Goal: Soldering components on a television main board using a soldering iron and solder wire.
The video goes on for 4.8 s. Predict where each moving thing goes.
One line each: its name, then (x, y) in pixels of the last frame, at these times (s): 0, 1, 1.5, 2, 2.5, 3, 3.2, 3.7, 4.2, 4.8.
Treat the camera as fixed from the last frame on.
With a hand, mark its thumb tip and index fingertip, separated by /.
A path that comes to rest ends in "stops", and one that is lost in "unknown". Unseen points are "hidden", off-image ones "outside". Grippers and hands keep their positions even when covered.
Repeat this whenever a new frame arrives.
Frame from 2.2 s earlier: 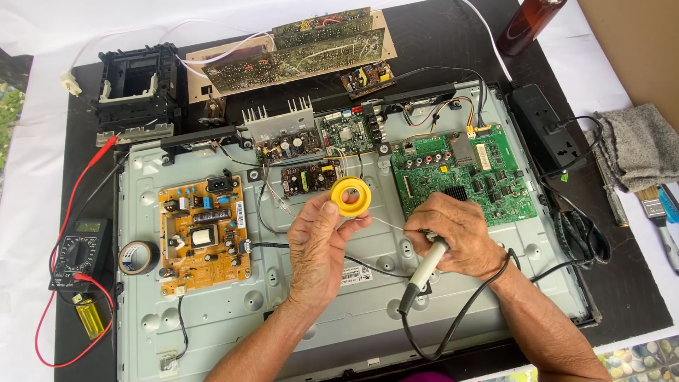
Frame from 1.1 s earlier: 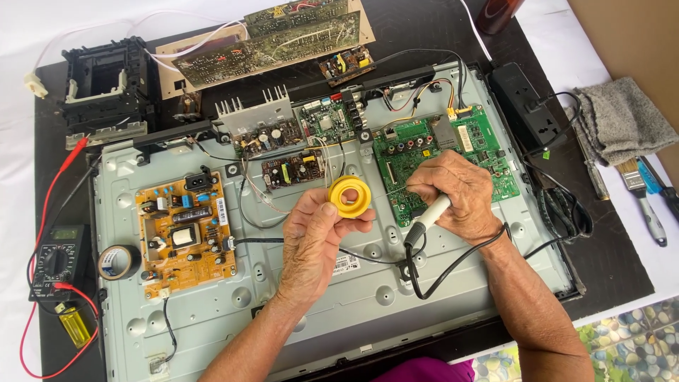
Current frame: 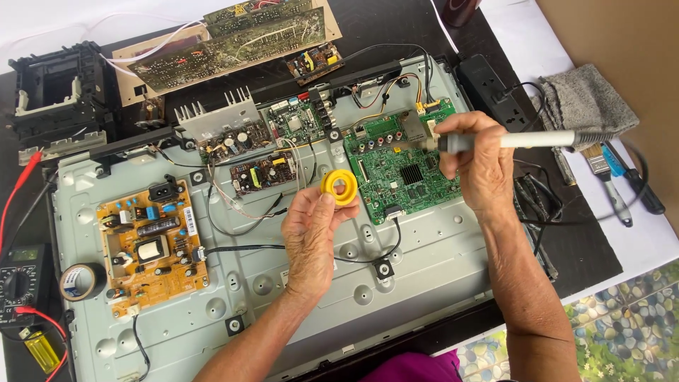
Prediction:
grey and white soldering iron: (513, 140) (492, 123) (488, 134) (465, 148) (473, 142) stops
left hand: (328, 193)/(334, 189) (329, 183)/(334, 180) stops
right hand: (506, 131)/(439, 132) (431, 129)/(431, 129) (429, 136)/(432, 134) (412, 149)/(419, 143) (415, 142)/(422, 138) stops

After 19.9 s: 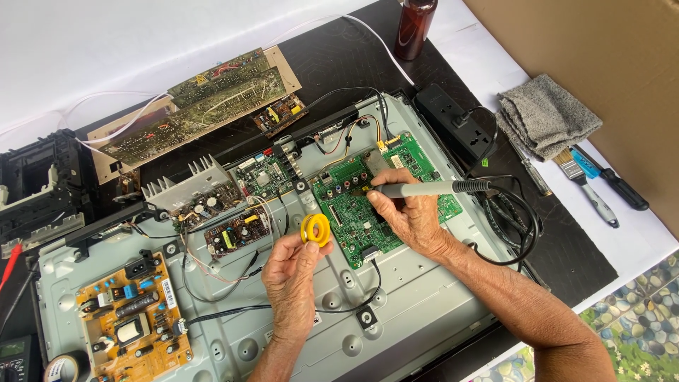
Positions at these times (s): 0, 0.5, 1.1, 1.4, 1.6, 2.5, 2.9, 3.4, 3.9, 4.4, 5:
yellow solder wire spool: (315, 230) (315, 231) (313, 230) (313, 230) (313, 230) (317, 229) (317, 230) (313, 231) (303, 233) stops
left hand: (312, 245)/(314, 234) (312, 245)/(313, 234) (309, 245)/(311, 234) (310, 245)/(311, 234) (310, 245)/(311, 235) (314, 244)/(315, 233) (315, 245)/(315, 233) (308, 243)/(310, 234) (297, 244)/(298, 236) stops

